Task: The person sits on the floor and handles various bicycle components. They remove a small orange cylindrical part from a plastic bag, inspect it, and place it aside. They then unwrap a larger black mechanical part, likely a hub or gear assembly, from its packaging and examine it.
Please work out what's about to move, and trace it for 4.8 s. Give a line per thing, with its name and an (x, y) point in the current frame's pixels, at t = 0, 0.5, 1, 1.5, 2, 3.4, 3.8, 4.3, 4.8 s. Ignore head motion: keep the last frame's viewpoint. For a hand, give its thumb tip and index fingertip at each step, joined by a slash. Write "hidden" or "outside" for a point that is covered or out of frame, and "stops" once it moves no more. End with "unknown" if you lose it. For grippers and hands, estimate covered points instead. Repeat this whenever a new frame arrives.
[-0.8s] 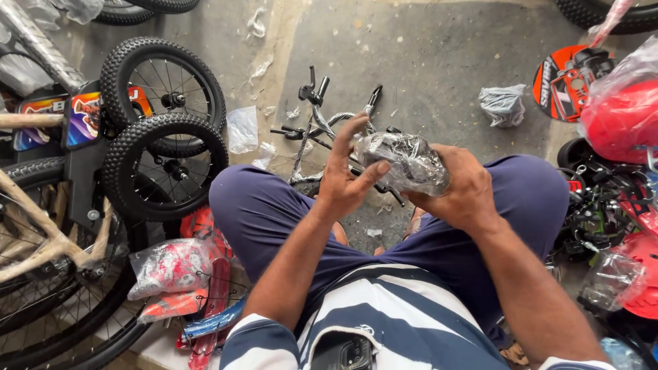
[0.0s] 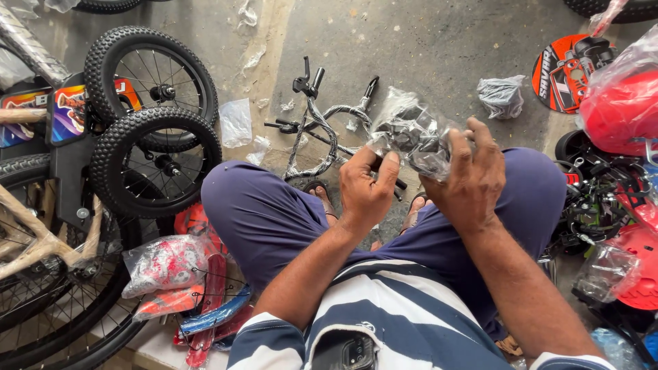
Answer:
clear plastic bag of bicycle parts: (411, 139) (423, 139) (426, 131) (401, 156) (398, 143) (377, 149) (353, 121) (368, 144) (385, 162)
black ring clamp part: hidden hidden hidden hidden hidden (469, 119) (432, 139) (412, 134) (384, 127)
left hand: (392, 156)/(389, 162) (408, 165)/(393, 164) (385, 150)/(368, 131) (323, 89)/(320, 89) (384, 176)/(376, 132) (366, 177)/(352, 136) (358, 159)/(340, 128) (366, 170)/(355, 139) (375, 196)/(375, 150)
right hand: (418, 160)/(455, 129) (419, 164)/(457, 125) (422, 170)/(436, 133) (437, 207)/(419, 169) (415, 202)/(400, 167) (480, 136)/(484, 106) (434, 143)/(441, 129) (432, 100)/(427, 94) (389, 172)/(386, 150)

